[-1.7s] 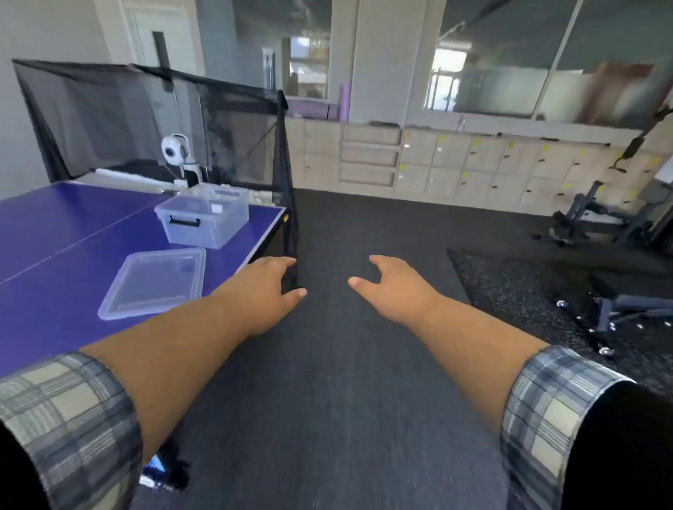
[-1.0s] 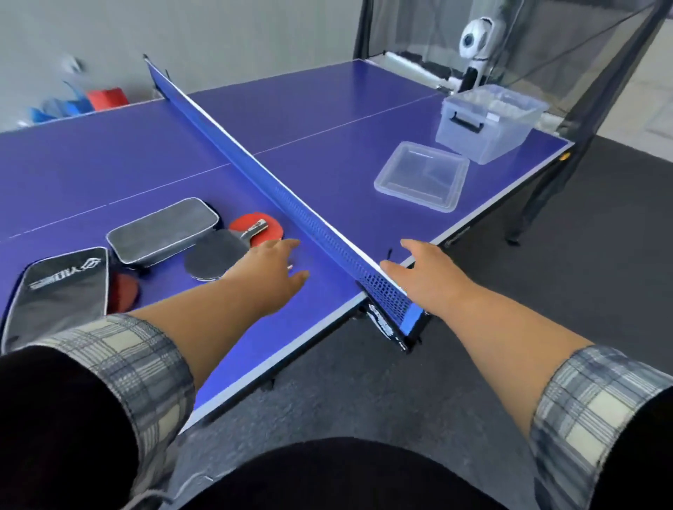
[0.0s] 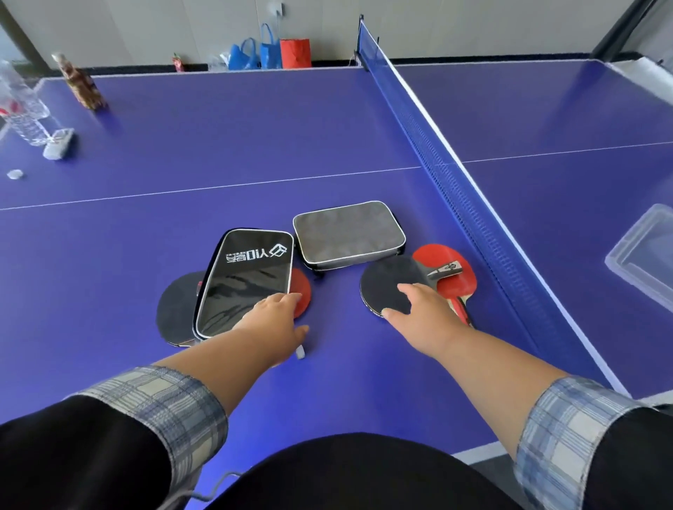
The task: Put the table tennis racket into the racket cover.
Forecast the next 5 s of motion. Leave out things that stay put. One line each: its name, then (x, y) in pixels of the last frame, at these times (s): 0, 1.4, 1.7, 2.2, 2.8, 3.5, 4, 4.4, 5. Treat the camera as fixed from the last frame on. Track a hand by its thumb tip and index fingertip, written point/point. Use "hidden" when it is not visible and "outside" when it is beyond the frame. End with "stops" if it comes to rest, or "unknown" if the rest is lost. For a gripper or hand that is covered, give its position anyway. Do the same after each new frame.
grey racket cover with white piping: (349, 234) (357, 217) (364, 256) (395, 352) (392, 384) (388, 384) (366, 391) (328, 435) (312, 422)
left hand: (307, 325)/(297, 292) (321, 243)/(307, 231) (321, 282)/(302, 267) (336, 359)/(330, 332) (352, 367)/(333, 340) (387, 400)/(337, 379) (349, 359)/(316, 362) (246, 420)/(217, 366) (235, 476)/(228, 428)
right hand: (383, 308)/(400, 283) (410, 225)/(404, 211) (424, 268)/(418, 251) (452, 393)/(451, 374) (448, 436)/(448, 435) (429, 380)/(429, 367) (391, 377)/(385, 373) (260, 464)/(245, 441) (279, 485)/(280, 434)

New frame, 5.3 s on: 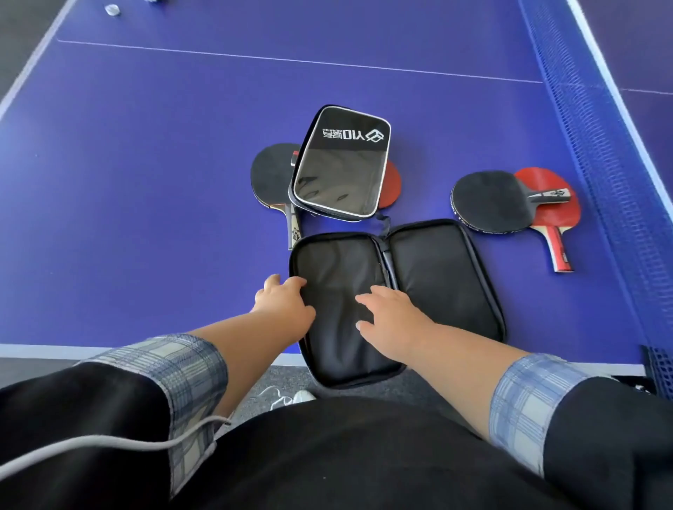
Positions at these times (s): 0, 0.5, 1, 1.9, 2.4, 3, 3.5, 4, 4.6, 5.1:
black table tennis racket: (274, 182) (274, 182) (276, 177) (237, 178) (226, 199) (199, 205) (382, 209) (437, 250) (422, 258) (425, 260)
left hand: (304, 307)/(300, 279) (261, 228)/(247, 216) (260, 191)/(268, 196) (200, 182)/(212, 186) (182, 216)/(201, 212) (154, 234)/(175, 229) (344, 220)/(346, 228) (421, 270)/(413, 274) (400, 268)/(383, 265) (399, 265)/(382, 257)
right hand: (358, 322)/(359, 294) (297, 233)/(300, 236) (285, 234)/(296, 229) (252, 198)/(277, 198) (260, 180)/(262, 193) (250, 180)/(261, 188) (415, 218)/(414, 196) (480, 260)/(467, 235) (449, 295)/(467, 253) (452, 289)/(467, 259)

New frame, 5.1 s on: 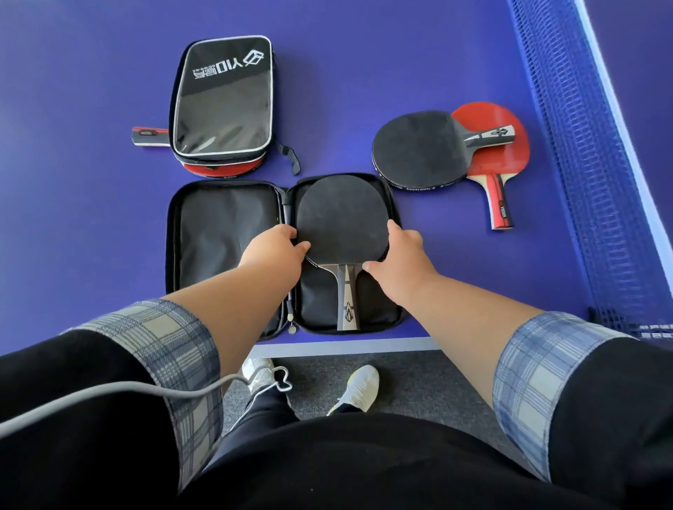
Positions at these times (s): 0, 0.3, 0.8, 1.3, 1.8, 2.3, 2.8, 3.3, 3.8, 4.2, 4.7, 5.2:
black table tennis racket: (343, 228) (342, 227) (345, 228) (233, 226) (232, 234) (234, 233) (217, 216) stops
red table tennis racket: (493, 146) (493, 146) (493, 146) (493, 146) (493, 146) (493, 146) (493, 146) (493, 146) (494, 141) (543, 147) (582, 153) (549, 115)
left hand: (304, 238)/(290, 229) (307, 243)/(293, 233) (311, 244)/(292, 229) (190, 246)/(180, 237) (187, 256)/(176, 253) (189, 257)/(205, 208) (258, 234)/(279, 209) (452, 212)/(467, 176) (421, 197)/(460, 148) (422, 195)/(465, 149) (456, 206)/(460, 162) (444, 144)/(438, 151)
right hand: (366, 260)/(387, 223) (365, 257)/(389, 218) (354, 248)/(376, 240) (240, 253)/(270, 237) (238, 259)/(280, 236) (237, 259)/(231, 223) (328, 237)/(349, 203) (494, 209)/(516, 197) (482, 205)/(497, 199) (523, 210)/(527, 215) (555, 220)/(574, 220) (521, 204)/(529, 209)

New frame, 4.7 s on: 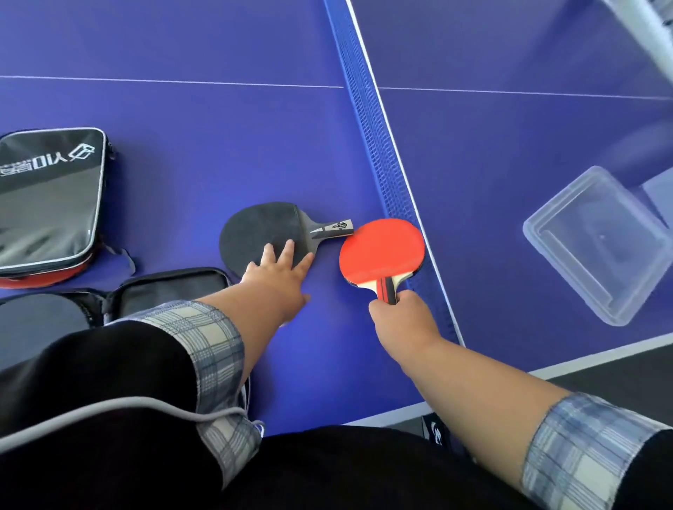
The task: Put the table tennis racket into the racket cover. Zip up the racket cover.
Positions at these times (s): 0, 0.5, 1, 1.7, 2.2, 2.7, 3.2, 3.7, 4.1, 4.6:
grey racket cover with white piping: (131, 305) (131, 305) (131, 305) (131, 305) (131, 305) (146, 361) (107, 379) (4, 407) outside (0, 406)
red table tennis racket: (383, 256) (327, 241) (113, 312) outside outside outside outside outside hidden hidden
left hand: (308, 292)/(309, 249) (271, 248)/(275, 248) (108, 317)/(109, 313) outside outside (108, 368)/(124, 334) (200, 343)/(181, 313) outside outside outside
right hand: (380, 310)/(391, 311) (336, 307)/(343, 312) (161, 330)/(180, 312) (48, 376)/(63, 354) (56, 380)/(88, 355) (227, 339)/(258, 315) (200, 308)/(199, 310) (38, 351)/(6, 351) (1, 419)/outside (37, 404)/(37, 355)

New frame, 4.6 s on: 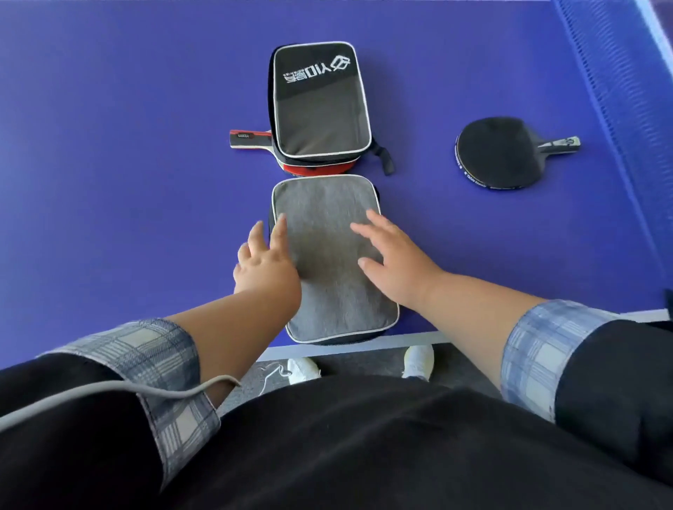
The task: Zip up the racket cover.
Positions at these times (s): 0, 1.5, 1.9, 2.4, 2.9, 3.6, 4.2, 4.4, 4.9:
grey racket cover with white piping: (332, 259) (377, 253) (379, 255) (388, 254) (398, 237) (411, 242) stops
left hand: (279, 281)/(278, 214) (419, 268)/(400, 227) (431, 263)/(448, 240) (430, 260)/(449, 239) (440, 235)/(451, 209) (442, 257)/(459, 234) (445, 257)/(462, 232) (443, 259)/(456, 231) (406, 274)/(421, 234)
right hand: (362, 259)/(353, 224) (480, 240)/(470, 238) (468, 234)/(458, 236) (481, 269)/(475, 273) (488, 264)/(478, 267) (513, 245)/(504, 249) (485, 302)/(479, 304) (461, 308)/(456, 312) (393, 315)/(392, 321)

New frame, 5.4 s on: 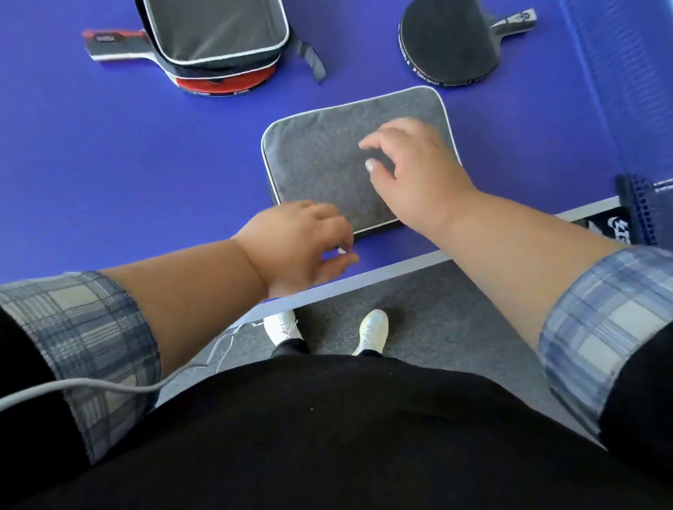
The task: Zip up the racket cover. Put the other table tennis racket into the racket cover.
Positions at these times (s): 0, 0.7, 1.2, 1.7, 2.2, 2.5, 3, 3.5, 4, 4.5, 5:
grey racket cover with white piping: (360, 163) (366, 167) (369, 167) (367, 165) (366, 164) (367, 165) (362, 164) (387, 176) (563, 134) (598, 106) (588, 120)
left hand: (354, 253)/(344, 246) (351, 251)/(340, 249) (300, 258)/(299, 269) (259, 195)/(256, 205) (239, 143)/(230, 153) (251, 117)/(252, 122) (275, 101)/(293, 85) (355, 134)/(342, 123) (507, 115)/(491, 111) (548, 121)/(527, 122) (549, 126)/(514, 125)
right hand: (373, 160)/(364, 148) (326, 194)/(321, 138) (324, 193)/(314, 139) (323, 197)/(323, 132) (323, 194)/(325, 135) (323, 197)/(325, 141) (359, 176)/(395, 115) (420, 186)/(444, 182) (582, 111)/(607, 102) (585, 83)/(603, 49) (556, 114)/(577, 70)

